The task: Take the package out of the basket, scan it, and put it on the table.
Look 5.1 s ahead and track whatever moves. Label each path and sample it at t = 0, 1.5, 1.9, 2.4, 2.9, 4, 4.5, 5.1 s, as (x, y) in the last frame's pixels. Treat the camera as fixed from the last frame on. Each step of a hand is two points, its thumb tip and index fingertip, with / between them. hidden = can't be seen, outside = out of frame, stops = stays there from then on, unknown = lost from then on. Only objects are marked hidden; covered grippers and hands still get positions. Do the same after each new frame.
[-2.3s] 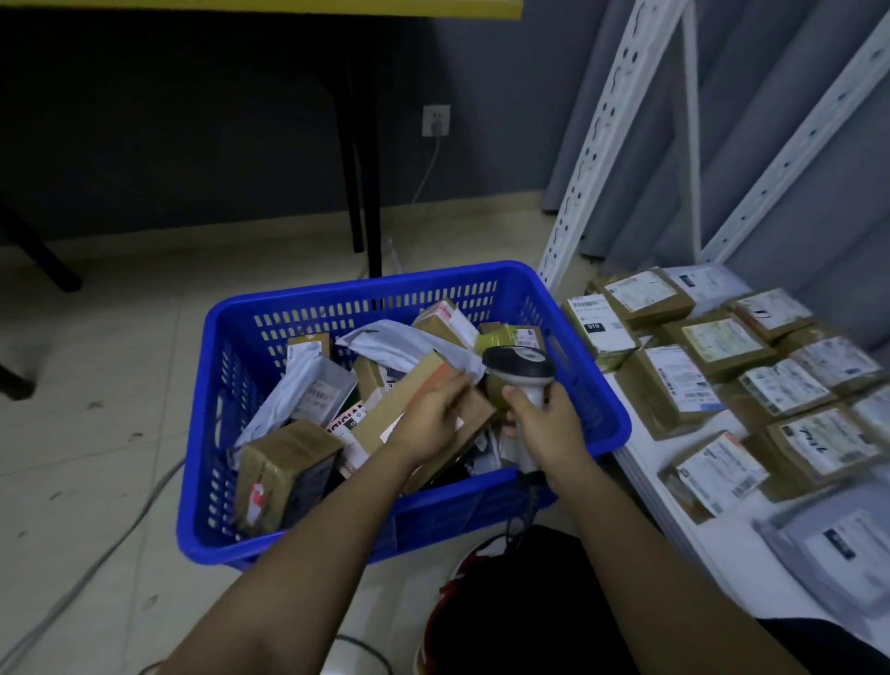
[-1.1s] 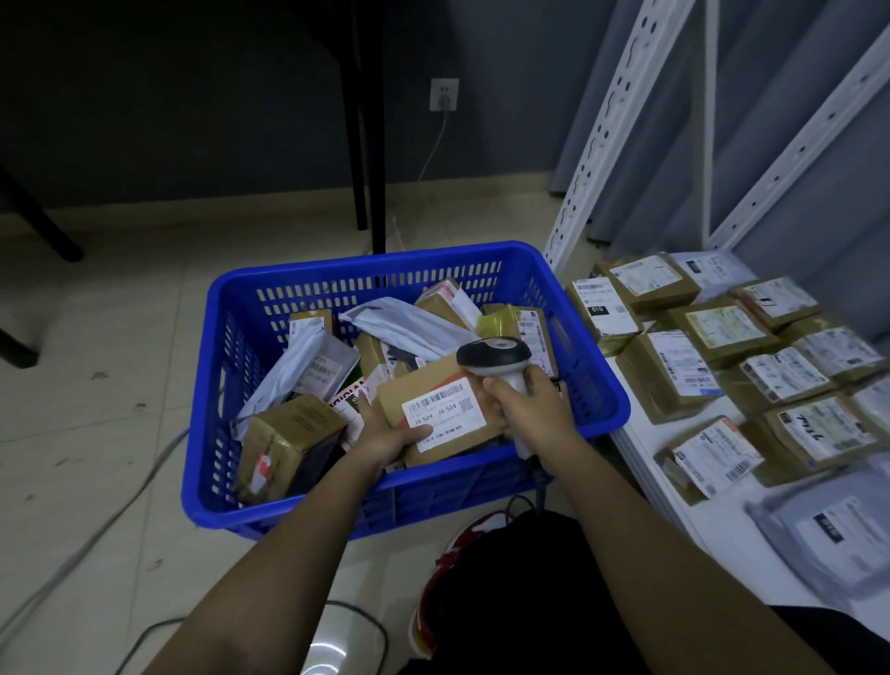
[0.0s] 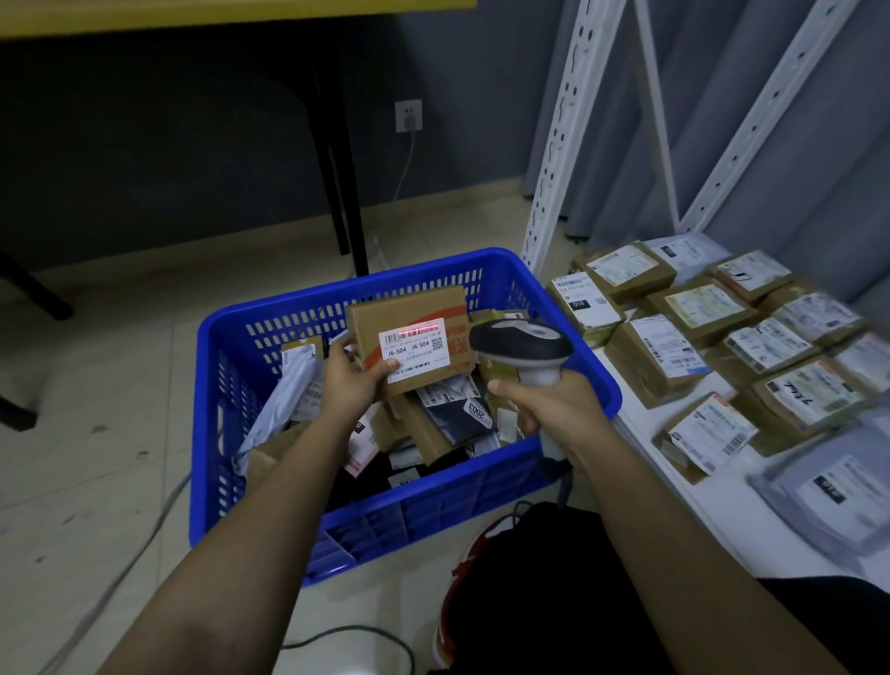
handheld barcode scanner: (531, 367) outside outside outside outside outside outside (443, 405)
flat cardboard box with red tape: (413, 341) outside outside outside outside outside stops
left hand: (396, 361)/(358, 337) outside outside outside outside outside outside (300, 438)/(301, 414)
right hand: (490, 385)/(516, 398) outside outside (879, 640)/outside outside outside (861, 540)/(820, 482) (437, 415)/(437, 399)

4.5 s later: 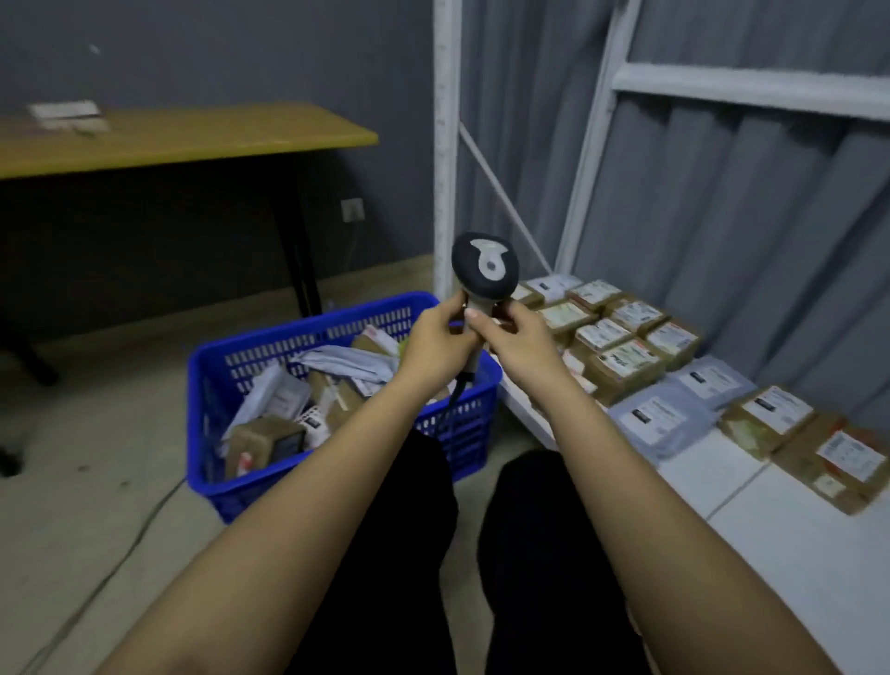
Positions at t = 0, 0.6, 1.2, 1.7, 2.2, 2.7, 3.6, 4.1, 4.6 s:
handheld barcode scanner: (483, 287) (361, 355) (328, 376) (392, 336) (462, 356) (477, 390) (531, 384) (711, 383) (836, 458)
taped cardboard box marked 1-2: (261, 445) (265, 435) (266, 430) (303, 347) (399, 381) (390, 389) (431, 379) (613, 393) (731, 448)
left hand: (488, 321)/(494, 297) (271, 377)/(271, 368) (276, 440)/(237, 422) (257, 330)/(240, 333) (380, 391)/(368, 370) (377, 410)/(349, 369) (417, 393)/(391, 362) (601, 391)/(576, 374) (732, 428)/(706, 418)
right hand: (468, 306)/(467, 299) (356, 357)/(358, 356) (326, 377)/(324, 378) (367, 347)/(377, 343) (426, 377)/(446, 358) (448, 396)/(459, 394) (503, 386)/(514, 389) (698, 385)/(706, 376) (827, 452)/(824, 455)

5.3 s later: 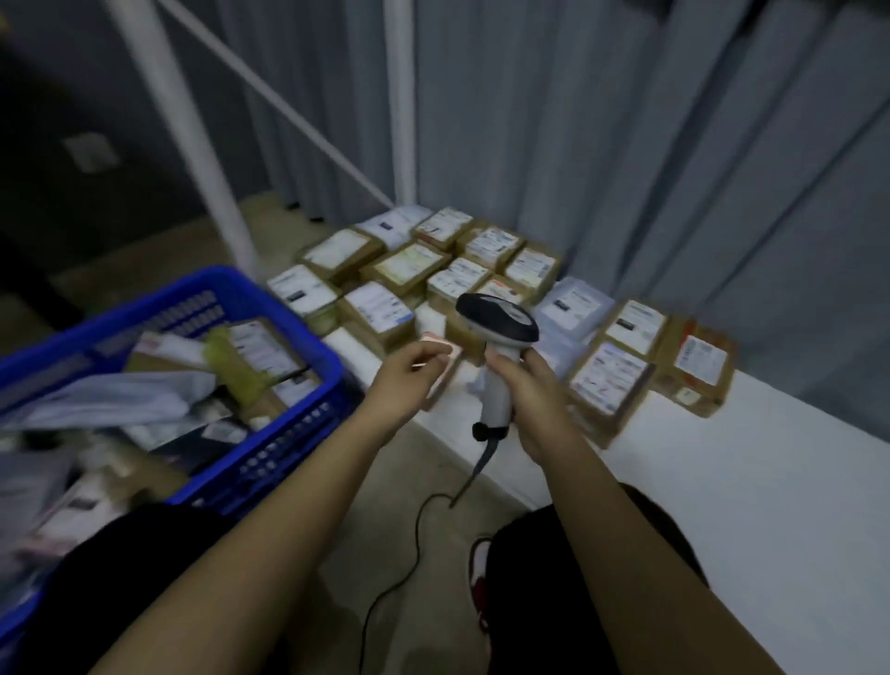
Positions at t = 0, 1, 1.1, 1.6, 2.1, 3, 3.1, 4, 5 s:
handheld barcode scanner: (499, 345) outside outside outside (52, 418) (147, 410) (165, 408) (211, 411) (411, 378)
light gray plastic mailer: (111, 399) (94, 399) (101, 397) (104, 369) (282, 429) (322, 382) (329, 373) (344, 357) (560, 364)
left hand: (445, 353)/(454, 349) outside outside outside (67, 426)/(72, 414) (155, 411)/(157, 391) (177, 410)/(187, 386) (223, 415)/(233, 406) (420, 384)/(419, 369)
right hand: (485, 351)/(488, 343) (110, 433)/(128, 395) (96, 427)/(124, 381) (147, 360)/(150, 377) (311, 427)/(307, 440) (314, 410)/(326, 395) (319, 401)/(335, 387) (335, 381)/(356, 368) (578, 370)/(585, 373)

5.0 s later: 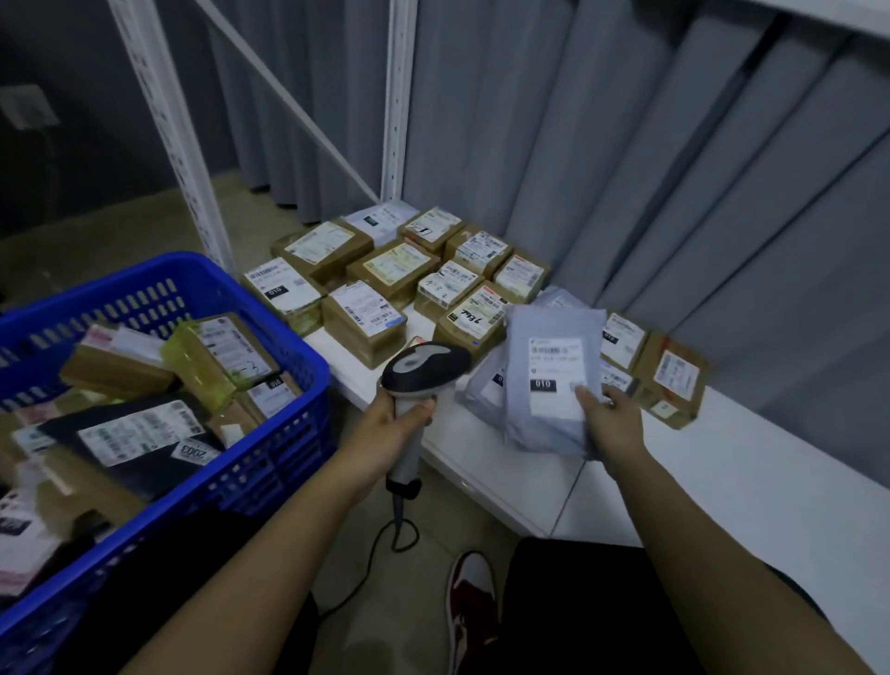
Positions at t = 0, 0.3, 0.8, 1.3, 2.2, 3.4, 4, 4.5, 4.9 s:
handheld barcode scanner: (417, 392) (420, 371) (385, 355) (50, 398) outside (16, 375) (33, 369) (181, 350) (208, 348)
light gray plastic mailer: (553, 377) (577, 313) (547, 324) stops
dark plastic mailer with 2003 sticker: (136, 441) (136, 441) (136, 441) (130, 442) (117, 444) (68, 360) (216, 359) (258, 313) (268, 311)
left hand: (429, 399)/(425, 382) (434, 374)/(425, 359) (399, 357)/(392, 343) (72, 393)/(58, 373) outside (65, 380)/(27, 356) (69, 361)/(44, 345) (201, 356)/(182, 325) (228, 353)/(207, 317)
right hand: (579, 386)/(584, 389) (598, 316)/(605, 326) (501, 329)/(507, 312) (221, 411)/(222, 404) (129, 494)/(150, 477) (80, 373)/(67, 357) (296, 296)/(307, 275) (329, 271)/(335, 258) (339, 271)/(349, 257)

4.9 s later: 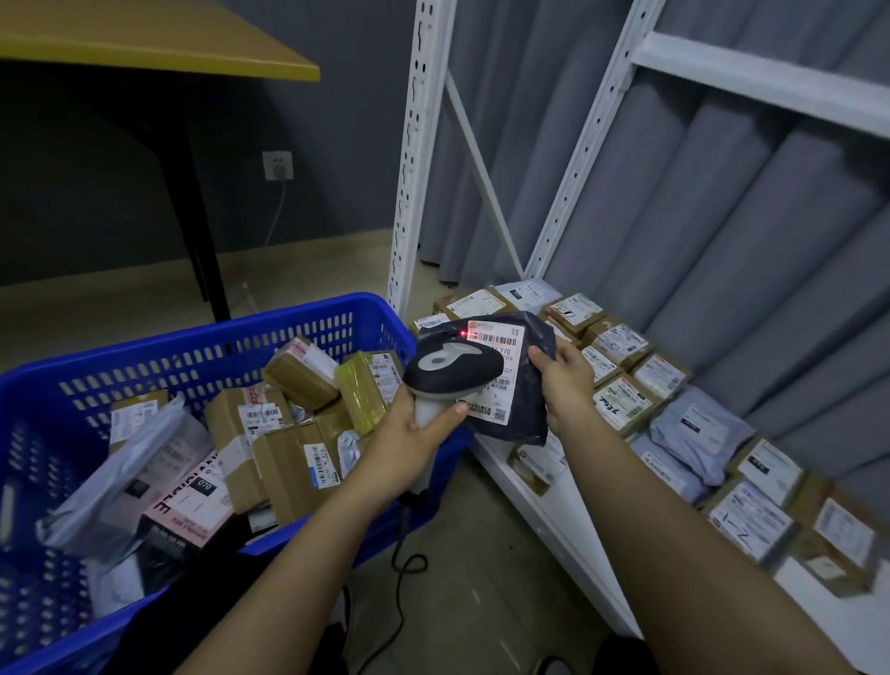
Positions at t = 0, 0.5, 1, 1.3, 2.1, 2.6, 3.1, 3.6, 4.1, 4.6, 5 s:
handheld barcode scanner: (445, 392) (475, 397) (617, 390) (664, 375) (427, 368) (238, 359) (268, 357) (262, 362) (263, 364) (351, 411) (356, 407)
dark plastic mailer with 2003 sticker: (495, 373) (536, 437) (710, 441) (721, 425) (709, 425) stops
small taped cardboard box with 010 label: (401, 441) (401, 441) (401, 441) (401, 441) (401, 441) (388, 455) (395, 464) (393, 464) (387, 392) (422, 439) (416, 447)
left hand: (465, 401)/(444, 365) (494, 407)/(476, 373) (645, 399)/(614, 375) (686, 382)/(660, 362) (455, 373)/(431, 352) (263, 355)/(243, 346) (287, 357)/(270, 342) (282, 356)/(266, 346) (282, 365)/(263, 355) (368, 414)/(360, 399) (374, 409)/(363, 397)
right hand: (535, 347)/(541, 336) (588, 403)/(592, 402) (793, 445)/(799, 443) (816, 433)/(822, 440) (487, 414)/(485, 383) (375, 430)/(380, 422) (392, 438)/(391, 433) (393, 432)/(389, 430) (433, 373)/(430, 379) (465, 421)/(465, 430) (422, 464)/(441, 397)

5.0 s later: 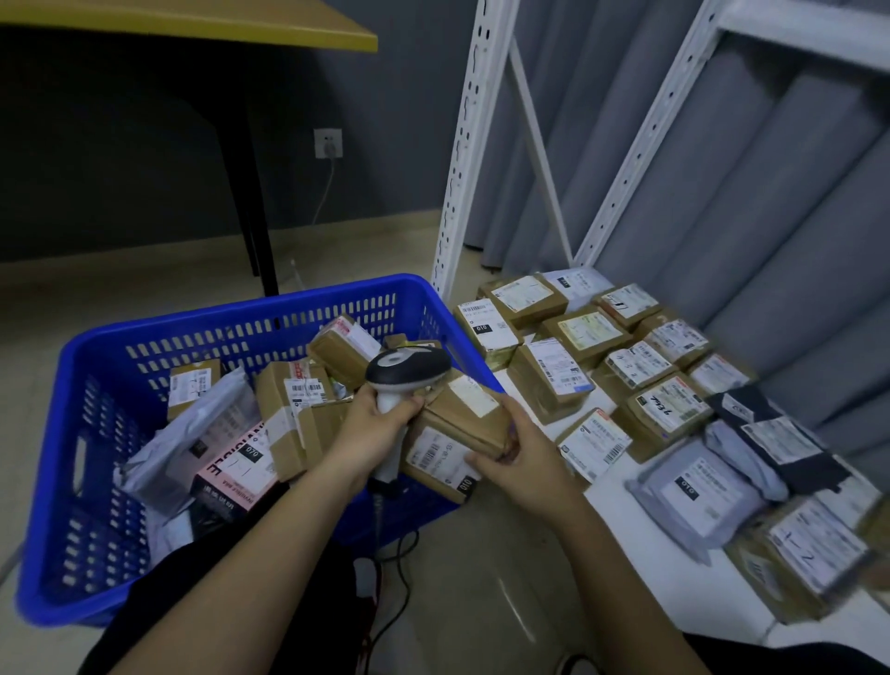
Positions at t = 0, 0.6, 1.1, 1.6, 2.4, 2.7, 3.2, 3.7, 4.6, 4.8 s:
handheld barcode scanner: (400, 388) (407, 376) (428, 391) (440, 417) (462, 408) (522, 405) (629, 430) (599, 423) (499, 396) (451, 385)
small taped cardboard box with 010 label: (456, 433) (486, 405) (509, 402) (508, 401) (540, 400) (661, 423) (760, 474) (740, 458) (731, 456) (731, 456)
left hand: (419, 393)/(408, 380) (429, 377)/(407, 358) (442, 399)/(422, 365) (455, 427)/(442, 391) (480, 419)/(463, 382) (539, 415)/(522, 378) (651, 443)/(625, 405) (623, 434)/(599, 400) (518, 405)/(497, 369) (467, 393)/(451, 359)
right hand: (466, 451)/(488, 384) (502, 404)/(535, 371) (526, 417)/(557, 390) (520, 413)/(559, 382) (564, 408)/(594, 408) (687, 432)/(676, 450) (816, 469)/(816, 498) (768, 472)/(801, 477) (565, 495)/(565, 455) (543, 456)/(539, 433)

